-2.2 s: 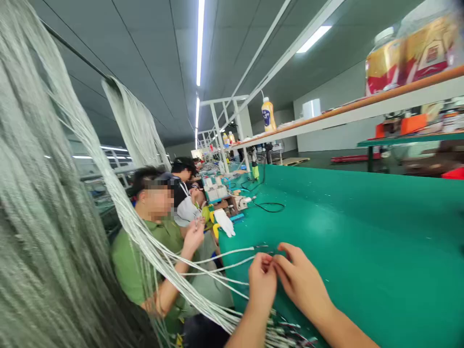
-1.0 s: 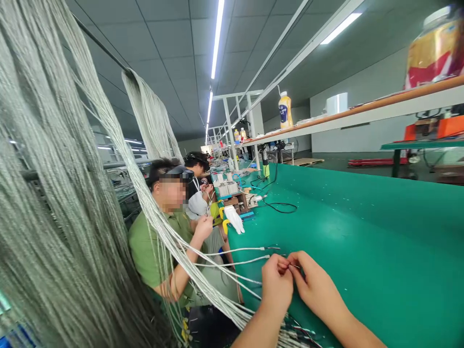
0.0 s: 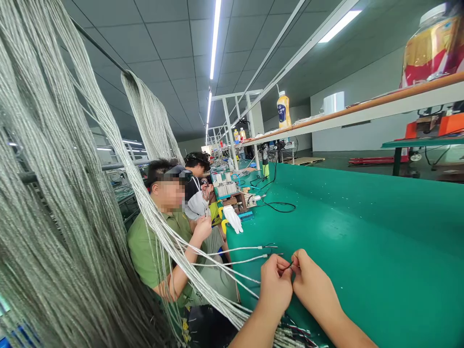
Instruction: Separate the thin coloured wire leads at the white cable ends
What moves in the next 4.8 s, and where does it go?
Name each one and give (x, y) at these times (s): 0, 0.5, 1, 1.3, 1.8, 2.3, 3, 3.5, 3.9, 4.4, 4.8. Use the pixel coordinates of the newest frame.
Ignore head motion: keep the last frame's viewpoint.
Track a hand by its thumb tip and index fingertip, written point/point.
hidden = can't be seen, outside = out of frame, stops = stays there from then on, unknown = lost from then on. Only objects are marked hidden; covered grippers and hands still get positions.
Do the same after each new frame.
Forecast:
white cable with thin coloured wire leads: (288, 268) (287, 269) (284, 267) (285, 266) (280, 261) (285, 265) (282, 265) (284, 267) stops
left hand: (290, 271)/(290, 269) (291, 272)/(290, 270) (288, 270)/(287, 267) (288, 268)/(288, 265) (282, 262)/(280, 262) (286, 266)/(283, 264) (285, 263)/(283, 264) (284, 269)/(284, 267) (287, 271)/(289, 270) (285, 268)/(287, 266) (286, 268)/(287, 266)
right hand: (300, 268)/(296, 268) (299, 269)/(296, 268) (301, 266)/(300, 264) (300, 264)/(303, 263) (318, 254)/(322, 253) (295, 258)/(292, 254) (289, 265)/(289, 268) (288, 267)/(285, 265) (291, 265)/(294, 267) (291, 262)/(292, 259) (297, 263)/(296, 255)

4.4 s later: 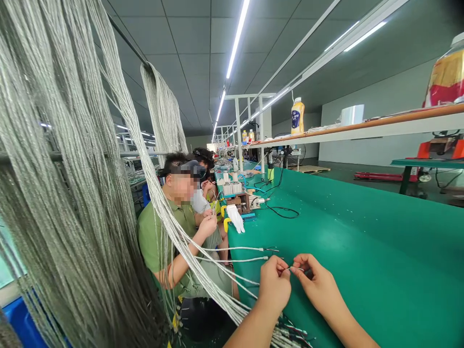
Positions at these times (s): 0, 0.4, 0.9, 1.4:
right hand: (293, 268)/(295, 265) (299, 270)/(299, 262) (305, 269)/(310, 265) (306, 262)/(306, 261)

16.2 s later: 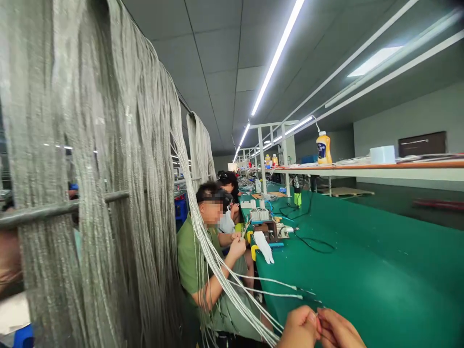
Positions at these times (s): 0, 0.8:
right hand: (311, 303)/(319, 317) (317, 297)/(329, 310)

